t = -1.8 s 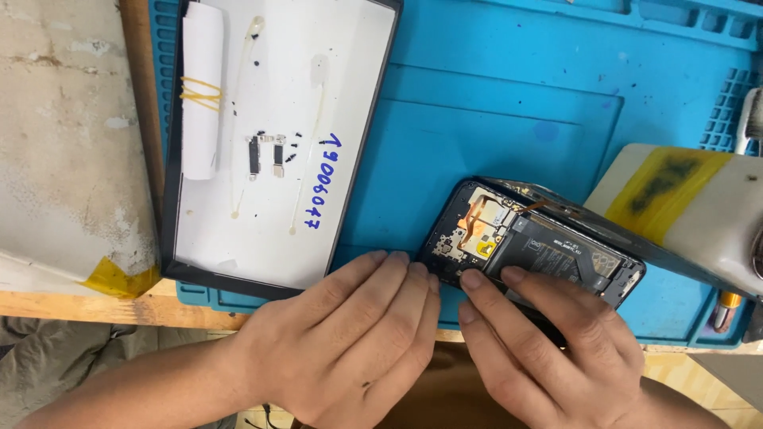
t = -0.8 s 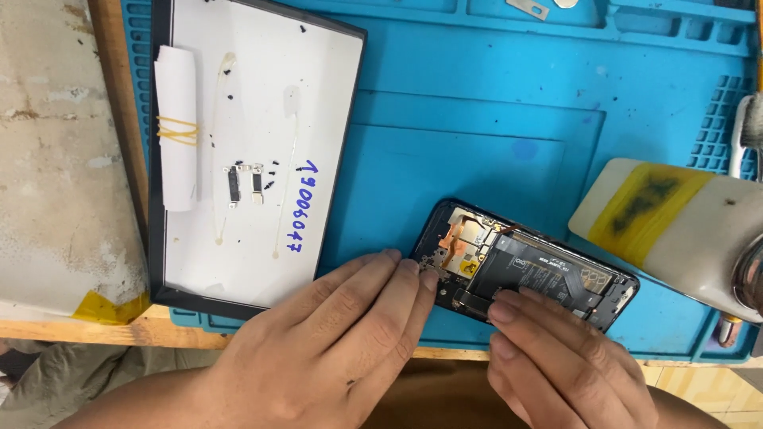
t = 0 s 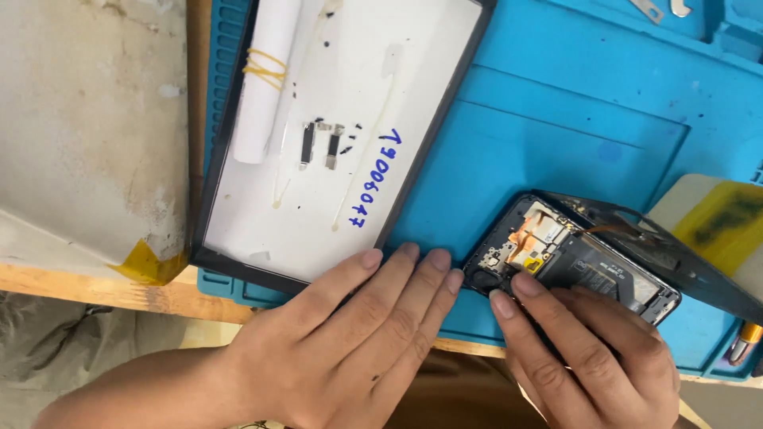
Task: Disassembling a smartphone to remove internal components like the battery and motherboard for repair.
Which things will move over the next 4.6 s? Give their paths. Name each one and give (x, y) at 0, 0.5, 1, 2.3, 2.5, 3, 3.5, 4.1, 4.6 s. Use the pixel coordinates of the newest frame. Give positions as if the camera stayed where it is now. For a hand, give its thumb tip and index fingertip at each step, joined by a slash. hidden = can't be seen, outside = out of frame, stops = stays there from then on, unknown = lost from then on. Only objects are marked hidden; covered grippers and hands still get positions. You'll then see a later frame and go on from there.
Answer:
left hand: (422, 355)/(455, 275) (403, 352)/(445, 271) (420, 349)/(445, 276) (448, 334)/(460, 289) (454, 339)/(467, 288) (471, 346)/(472, 290) (475, 370)/(479, 302) (388, 366)/(401, 322) (299, 206)/(279, 153)
right hand: (504, 322)/(497, 297) (481, 312)/(477, 281) (483, 304)/(484, 267) (503, 318)/(485, 299) (502, 318)/(487, 304) (519, 343)/(495, 311) (512, 352)/(512, 332) (531, 366)/(526, 331) (537, 424)/(539, 399)

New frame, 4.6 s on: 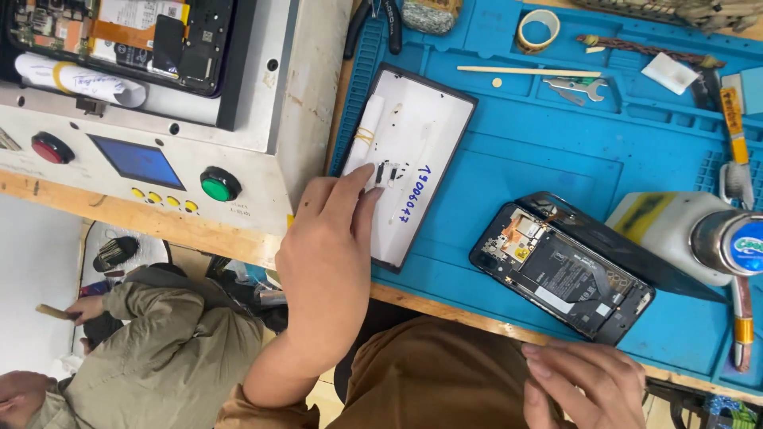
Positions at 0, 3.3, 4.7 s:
left hand: (375, 195)/(369, 170) (412, 258)/(369, 233) outside/(454, 407)
right hand: (528, 378)/(528, 356) outside (540, 377)/(655, 271)

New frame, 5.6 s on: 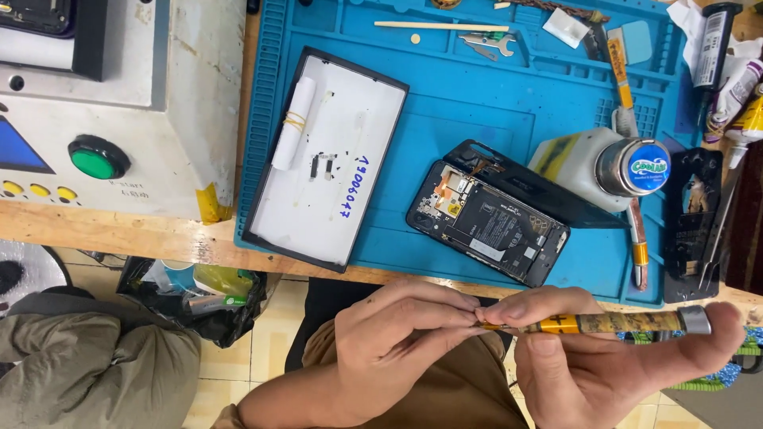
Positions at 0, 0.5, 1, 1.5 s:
orange-handled precision screwdriver: (594, 323) (544, 329) (534, 245) (466, 208)
left hand: (480, 330)/(472, 319) (457, 291)/(458, 288) (427, 284)/(431, 273) (428, 280)/(428, 270)
right hand: (526, 306)/(701, 298) (499, 307)/(497, 298) (481, 234)/(480, 228) (455, 222)/(478, 185)

